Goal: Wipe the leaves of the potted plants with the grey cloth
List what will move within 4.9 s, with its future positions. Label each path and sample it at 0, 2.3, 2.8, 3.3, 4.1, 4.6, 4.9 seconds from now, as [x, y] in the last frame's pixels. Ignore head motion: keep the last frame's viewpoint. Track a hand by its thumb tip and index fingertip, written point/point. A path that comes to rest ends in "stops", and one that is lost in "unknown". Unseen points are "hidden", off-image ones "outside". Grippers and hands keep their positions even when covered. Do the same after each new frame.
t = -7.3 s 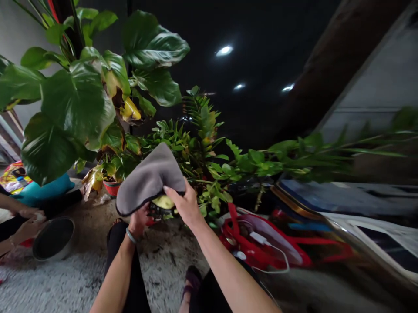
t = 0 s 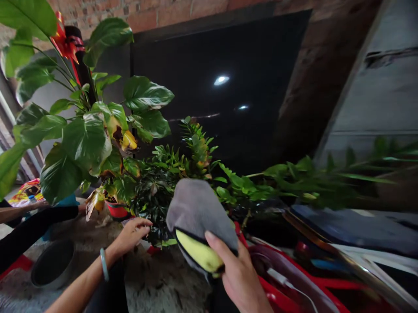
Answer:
grey and yellow cloth: [199, 224] [162, 191] [159, 180] [162, 217] [158, 234] [142, 174] [166, 216]
left hand: [152, 234]/[154, 230] [140, 219]/[139, 212] [143, 219]/[143, 216] [140, 233]/[137, 228] [162, 253]/[157, 244] [149, 189]/[142, 181] [165, 220]/[161, 210]
right hand: [202, 233]/[204, 224] [164, 203]/[165, 199] [162, 200]/[164, 192] [163, 228]/[166, 214] [168, 271]/[159, 236] [187, 230]/[192, 228] [194, 225]/[193, 225]

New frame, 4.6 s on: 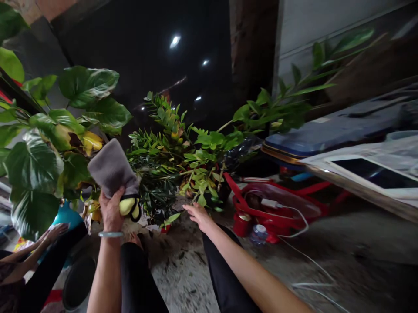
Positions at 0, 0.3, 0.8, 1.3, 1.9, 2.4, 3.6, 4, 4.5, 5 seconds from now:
grey and yellow cloth: [115, 176] [153, 204] [160, 206] [161, 205] [141, 188] [142, 210] hidden [149, 218] [166, 204] [157, 207]
left hand: [125, 187]/[119, 181] [151, 209]/[147, 200] [157, 210]/[155, 201] [158, 206]/[155, 199] [138, 197]/[134, 188] [135, 216]/[134, 208] unknown
right hand: [182, 205]/[187, 201] [186, 199]/[186, 198] [196, 205]/[191, 202] [200, 204]/[192, 201] [199, 206]/[193, 202] [199, 207]/[192, 203] [198, 208]/[192, 204] [200, 208]/[192, 203] stops

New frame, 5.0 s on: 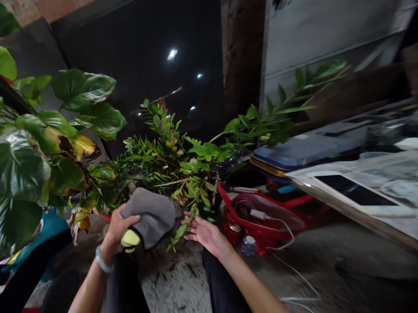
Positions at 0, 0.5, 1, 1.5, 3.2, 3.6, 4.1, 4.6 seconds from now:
grey and yellow cloth: [149, 217] [123, 232] [157, 220] [153, 222] [129, 208] [147, 229] [145, 228] [131, 215]
left hand: [139, 213]/[135, 206] [116, 227]/[114, 224] [151, 210]/[147, 204] [148, 215]/[145, 208] [126, 210]/[121, 205] [143, 225]/[137, 220] [143, 226]/[140, 220] [130, 218]/[128, 216]
right hand: [194, 219]/[185, 214] [194, 219]/[185, 215] [195, 219]/[185, 213] [196, 220]/[187, 214] [185, 219]/[178, 214] stops

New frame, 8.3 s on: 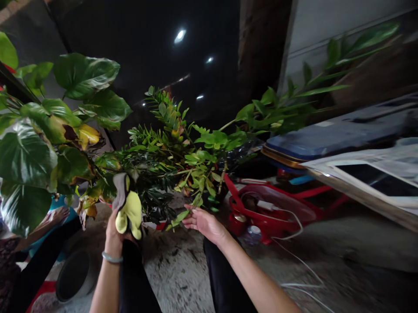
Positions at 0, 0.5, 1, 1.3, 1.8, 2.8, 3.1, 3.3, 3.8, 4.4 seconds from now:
grey and yellow cloth: [126, 205] [136, 184] [145, 171] [163, 197] [168, 214] [145, 227] [127, 225] [137, 224] [185, 221] [157, 207]
left hand: [121, 209]/[122, 210] [137, 189]/[135, 189] [145, 175]/[140, 171] [158, 196]/[154, 189] [165, 214]/[163, 207] [140, 226]/[136, 221] [121, 225]/[117, 217] [128, 219]/[124, 211] [175, 216]/[173, 204] [148, 207]/[143, 194]
right hand: [192, 212]/[185, 207] [192, 212]/[185, 206] [194, 211]/[187, 206] [195, 212]/[187, 206] [195, 213]/[189, 208] [191, 213]/[185, 207] [191, 213]/[185, 207] [190, 212]/[186, 207] [201, 200]/[191, 202] [196, 202]/[187, 203]

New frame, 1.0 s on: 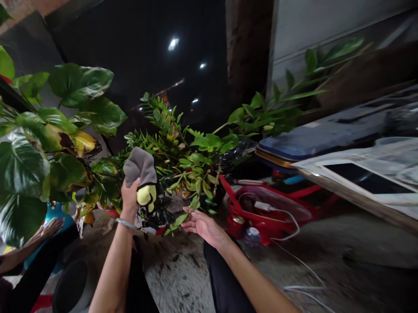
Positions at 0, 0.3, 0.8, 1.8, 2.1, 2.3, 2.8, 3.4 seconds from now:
grey and yellow cloth: [141, 176] [159, 201] [165, 219] [142, 233] [124, 231] [133, 229] [181, 225] [153, 212]
left hand: [141, 180]/[136, 176] [155, 201]/[150, 194] [162, 219]/[160, 211] [137, 231]/[133, 227] [118, 231]/[114, 223] [124, 225]/[121, 216] [172, 221]/[170, 208] [143, 212]/[138, 199]
right hand: [190, 215]/[184, 210] [191, 216]/[184, 210] [192, 216]/[185, 212] [188, 217]/[182, 211] [188, 216]/[182, 211] [186, 216]/[183, 210] [197, 204]/[187, 205] [192, 205]/[184, 207]

